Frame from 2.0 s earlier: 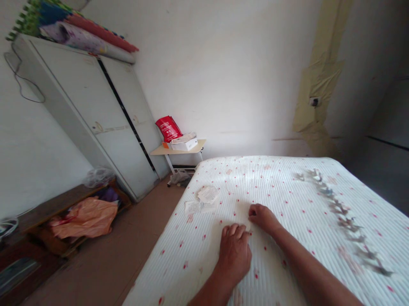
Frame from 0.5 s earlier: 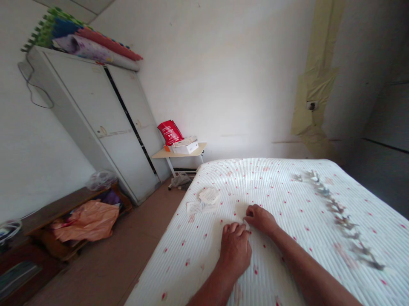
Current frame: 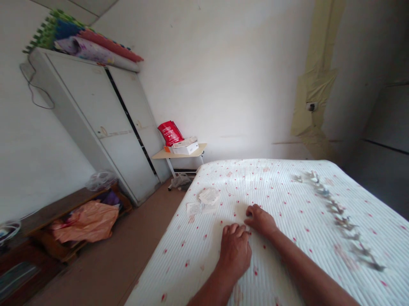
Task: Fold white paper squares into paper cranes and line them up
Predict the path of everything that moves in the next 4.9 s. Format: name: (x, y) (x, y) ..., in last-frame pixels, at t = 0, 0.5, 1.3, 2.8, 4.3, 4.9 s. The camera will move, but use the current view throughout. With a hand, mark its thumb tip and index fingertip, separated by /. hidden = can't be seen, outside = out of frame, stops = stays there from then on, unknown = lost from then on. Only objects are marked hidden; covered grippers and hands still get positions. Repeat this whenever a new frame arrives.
left hand: (248, 243)/(253, 237) (247, 242)/(252, 240) (253, 248)/(252, 234) (238, 232)/(239, 231) (240, 231)/(247, 228) (240, 230)/(244, 230)
right hand: (249, 221)/(248, 217) (251, 220)/(248, 217) (250, 219)/(249, 217) (250, 219)/(248, 217) (251, 222)/(244, 225) (250, 227)/(248, 232)

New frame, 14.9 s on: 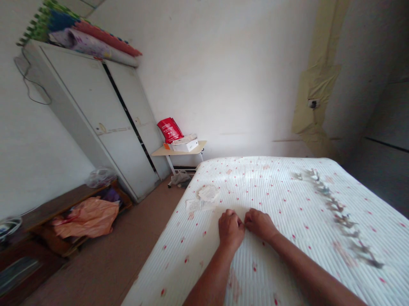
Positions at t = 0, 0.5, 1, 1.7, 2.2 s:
right hand: (249, 219)/(248, 224) (254, 224)/(249, 219) (251, 224)/(248, 219) (254, 222)/(247, 221) (258, 224)/(251, 228)

